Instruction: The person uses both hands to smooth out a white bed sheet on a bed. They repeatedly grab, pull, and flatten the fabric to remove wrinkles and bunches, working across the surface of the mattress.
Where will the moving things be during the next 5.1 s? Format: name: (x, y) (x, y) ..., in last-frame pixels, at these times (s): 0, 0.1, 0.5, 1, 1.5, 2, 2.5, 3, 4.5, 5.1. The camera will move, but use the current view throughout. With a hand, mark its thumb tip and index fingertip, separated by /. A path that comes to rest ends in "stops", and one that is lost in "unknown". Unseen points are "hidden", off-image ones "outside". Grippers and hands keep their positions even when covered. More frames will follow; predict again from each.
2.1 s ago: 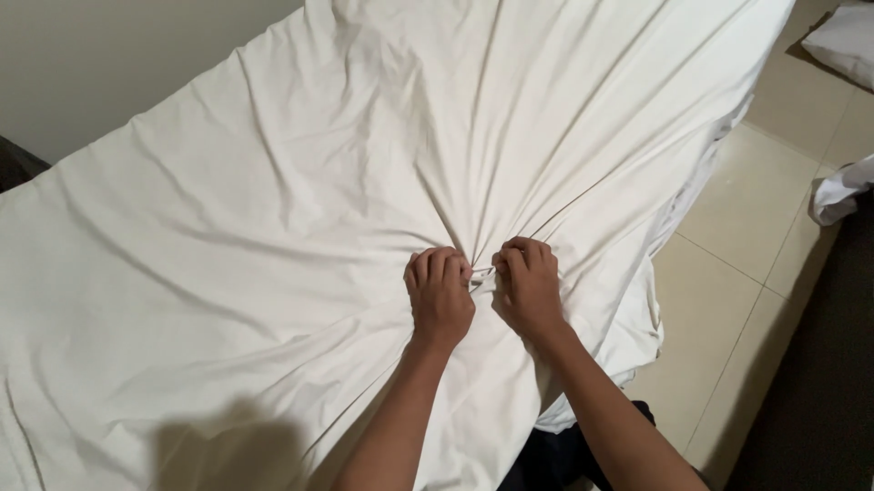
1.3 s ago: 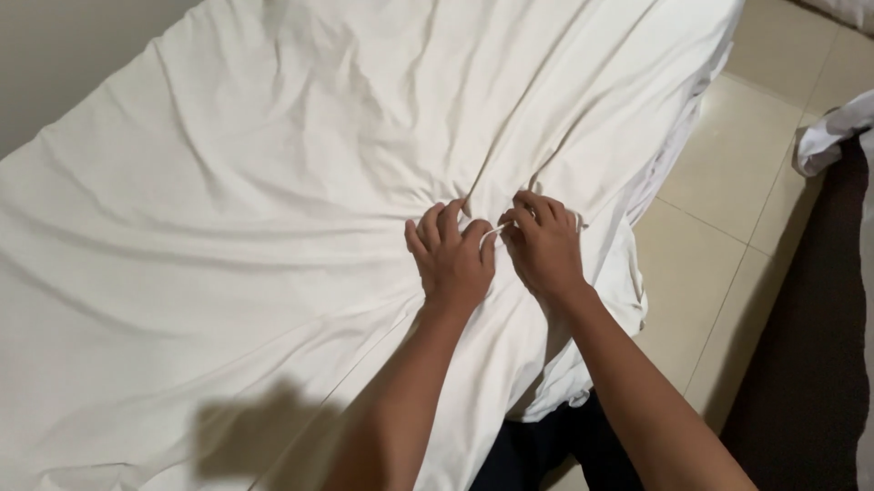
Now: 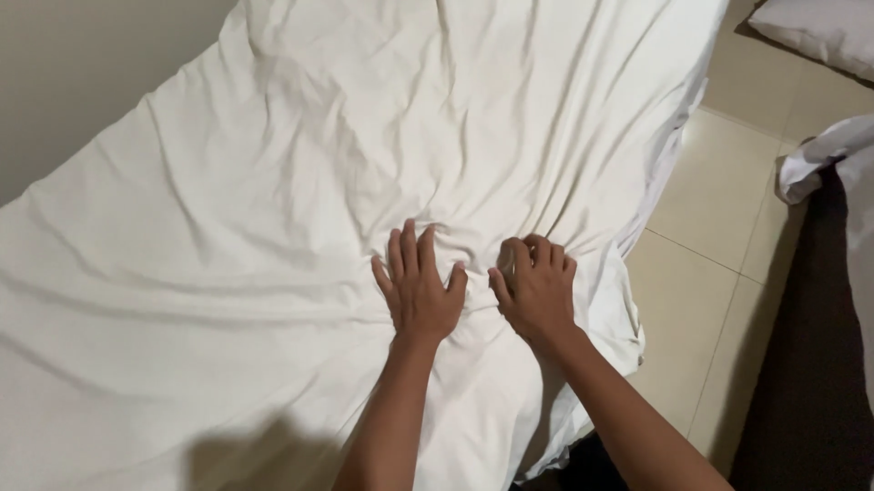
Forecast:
white bed sheet: (335, 232) (334, 234) (326, 242) (296, 243) (260, 240) (237, 257) (162, 319) (156, 384) (292, 315) (307, 312)
left hand: (460, 267)/(429, 228) (455, 259)/(424, 221) (429, 233)/(403, 204) (380, 258)/(377, 256) (312, 290)/(279, 261) (277, 306)/(270, 304) (235, 353)/(229, 351) (245, 427)/(209, 414) (413, 369)/(402, 365) (434, 377)/(410, 364)
right hand: (492, 273)/(509, 245) (489, 267)/(500, 235) (468, 243)/(464, 203) (405, 231)/(398, 224) (318, 277)/(301, 237) (315, 280)/(291, 260) (274, 323)/(256, 318) (258, 346)/(257, 338) (440, 343)/(426, 333) (458, 332)/(437, 315)

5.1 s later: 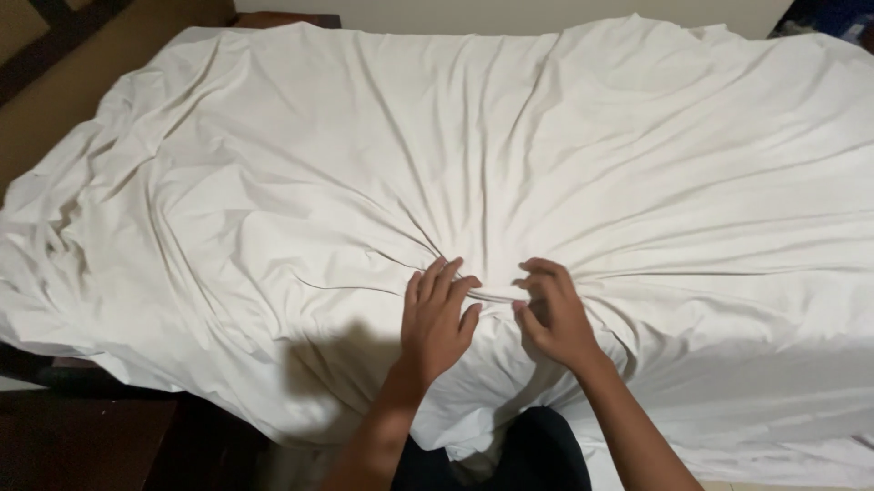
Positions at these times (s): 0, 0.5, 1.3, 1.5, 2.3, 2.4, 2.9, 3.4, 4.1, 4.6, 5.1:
white bed sheet: (457, 205) (467, 212) (477, 222) (476, 220) (425, 197) (423, 198) (370, 202) (355, 212) (359, 214) (398, 205) (428, 208)
left hand: (477, 307)/(473, 286) (518, 311)/(514, 300) (525, 331)/(522, 300) (514, 326)/(516, 315) (403, 266)/(402, 261) (398, 261)/(396, 258) (341, 284)/(342, 264) (301, 278)/(300, 277) (275, 275)/(270, 274) (388, 273)/(383, 241) (444, 245)/(440, 241)
right hand: (515, 308)/(514, 287) (548, 305)/(550, 288) (562, 319)/(565, 316) (556, 336)/(558, 337) (439, 268)/(439, 256) (445, 265)/(441, 261) (393, 273)/(392, 264) (308, 289)/(304, 275) (292, 280)/(291, 271) (453, 246)/(449, 226) (471, 243)/(473, 227)

